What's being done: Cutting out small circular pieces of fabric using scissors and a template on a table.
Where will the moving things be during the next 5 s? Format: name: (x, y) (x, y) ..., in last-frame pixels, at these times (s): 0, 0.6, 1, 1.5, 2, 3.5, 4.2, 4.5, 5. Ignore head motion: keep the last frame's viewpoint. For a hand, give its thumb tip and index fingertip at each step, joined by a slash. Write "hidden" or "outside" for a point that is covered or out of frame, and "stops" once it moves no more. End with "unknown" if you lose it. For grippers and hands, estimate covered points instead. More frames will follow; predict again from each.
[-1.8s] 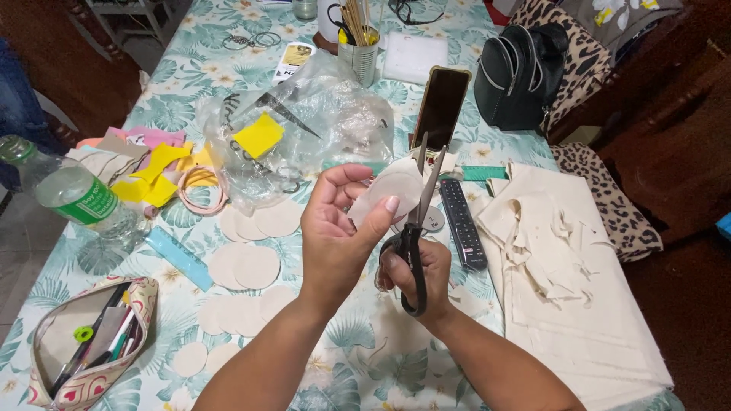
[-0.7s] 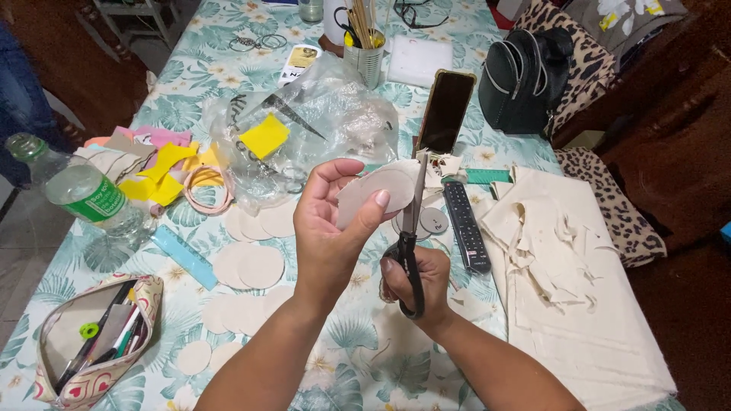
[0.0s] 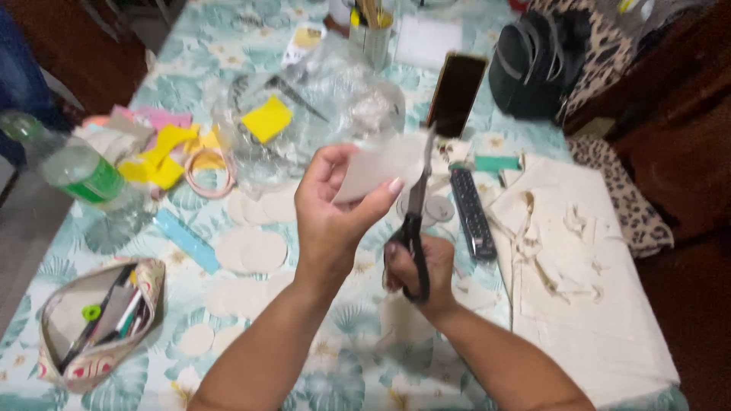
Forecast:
black-handled scissors: (413, 219) (411, 220) (408, 227) (423, 231) (431, 226) (416, 229) (412, 229) (407, 231) (409, 247)
cream fabric piece with traced circle: (386, 167) (384, 166) (377, 168) (401, 182) (411, 190) (391, 180) (384, 171) (373, 166) (387, 205)
left hand: (394, 184)/(362, 157) (400, 188)/(401, 175) (395, 182)/(398, 211) (411, 195)/(408, 196) (425, 202)/(419, 214) (411, 194)/(409, 197) (401, 189)/(397, 189) (388, 186)/(382, 195) (404, 219)/(382, 240)
right hand: (386, 250)/(391, 277) (381, 254)/(393, 281) (377, 256)/(384, 283) (390, 258)/(391, 279) (400, 258)/(394, 269) (385, 255)/(391, 284) (380, 255)/(389, 282) (379, 261)/(388, 289) (387, 266)/(387, 291)

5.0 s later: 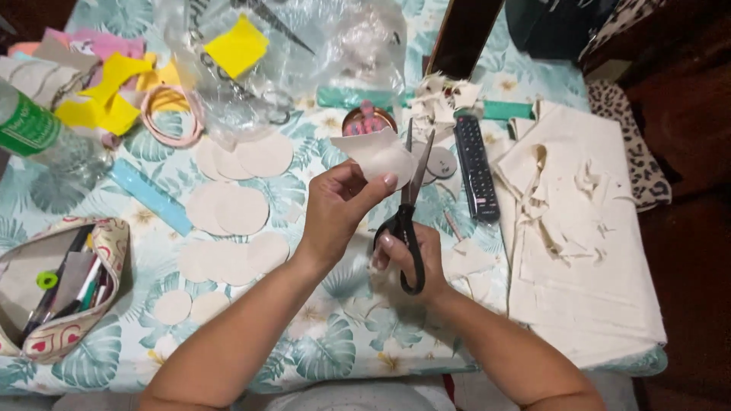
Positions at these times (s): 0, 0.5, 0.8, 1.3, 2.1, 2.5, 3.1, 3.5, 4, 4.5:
black-handled scissors: (407, 208) (408, 215) (405, 213) (407, 216) (405, 215) (402, 216) (399, 217) (396, 217) (393, 216) (404, 212)
cream fabric piece with traced circle: (383, 158) (384, 172) (383, 172) (384, 173) (380, 169) (376, 164) (373, 160) (371, 156) (368, 152) (386, 166)
left hand: (403, 176)/(375, 200) (409, 190)/(381, 212) (400, 192)/(377, 213) (398, 194)/(381, 210) (400, 186)/(381, 203) (385, 185)/(376, 194) (377, 180)/(373, 185) (371, 176)/(368, 180) (365, 170)/(363, 175) (384, 183)/(379, 186)
right hand: (380, 231)/(380, 257) (382, 238)/(382, 262) (381, 234)/(381, 258) (382, 237)/(382, 261) (382, 238)/(386, 264) (379, 238)/(386, 268) (376, 241)/(386, 268) (374, 243)/(384, 269) (369, 246)/(379, 270) (382, 235)/(385, 258)

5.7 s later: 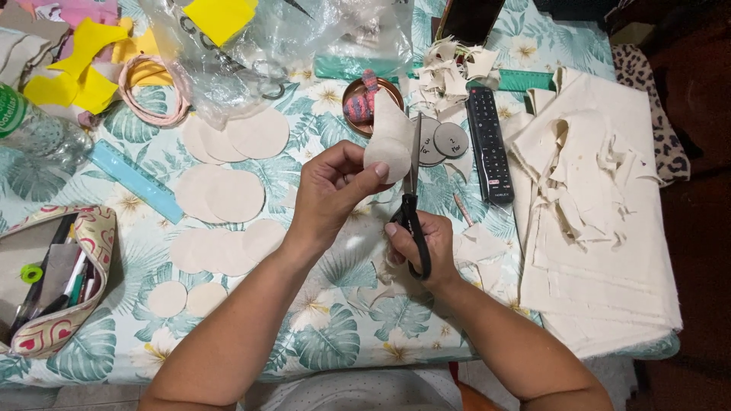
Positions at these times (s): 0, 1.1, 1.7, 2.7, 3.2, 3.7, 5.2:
cream fabric piece with traced circle: (388, 145) (382, 143) (377, 143) (395, 159) (398, 162) (393, 161) (374, 153)
left hand: (387, 165)/(382, 166) (373, 158)/(370, 158) (364, 152)/(362, 155) (395, 171)/(392, 172) (400, 175)/(398, 175) (394, 168)/(394, 173) (373, 155)/(374, 160)

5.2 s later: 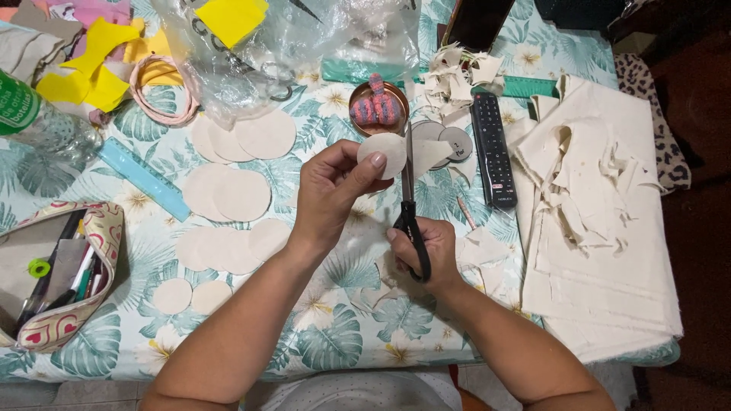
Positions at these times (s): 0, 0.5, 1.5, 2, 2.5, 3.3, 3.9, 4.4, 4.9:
cream fabric piece with traced circle: (383, 154) (378, 154) (395, 167) (389, 164) (392, 161) (391, 168) (396, 172) (391, 169) (386, 166)
left hand: (381, 156)/(381, 162) (378, 154)/(379, 160) (396, 171)/(394, 173) (392, 164)/(391, 169) (394, 168)/(392, 168) (398, 168)/(395, 169) (402, 172)/(399, 175) (401, 168)/(397, 171) (395, 163)/(392, 168)
right hand: (386, 232)/(400, 259) (381, 235)/(392, 259) (393, 227)/(400, 255) (391, 225)/(405, 255) (390, 224)/(401, 255) (388, 229)/(392, 246) (388, 228)/(392, 248) (389, 229)/(396, 253) (390, 226)/(402, 252)

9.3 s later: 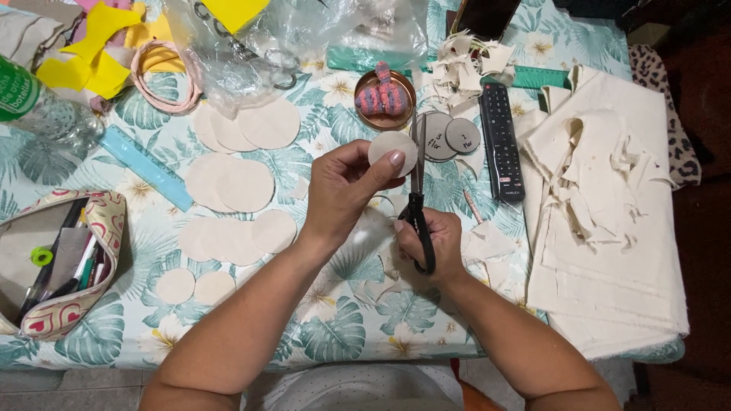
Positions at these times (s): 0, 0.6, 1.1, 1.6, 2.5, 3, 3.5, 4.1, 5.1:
black-handled scissors: (417, 195) (458, 190) (450, 194) (449, 199) hidden hidden (464, 202) (459, 203) (452, 204)
cream fabric piece with traced circle: (393, 153) (423, 184) (320, 253) (237, 308) (250, 289) stops
small cream fabric circle: (175, 285) (175, 285) (175, 285) (175, 285) (163, 286) (134, 286) stops
small cream fabric circle: (215, 288) (215, 288) (215, 288) (215, 288) (215, 288) (207, 285) (183, 288) (174, 286) (174, 286)
left hand: (403, 154)/(400, 159) (417, 198)/(414, 186) (310, 345)/(308, 335) (228, 321)/(218, 305) (222, 319)/(196, 297) (211, 327)/(197, 302) (221, 327)/(203, 302) (255, 298)/(223, 287) (229, 280)/(221, 288)
right hand: (392, 222)/(404, 245) (435, 193)/(423, 202) (440, 171)/(447, 189) (443, 179)/(450, 197) unknown

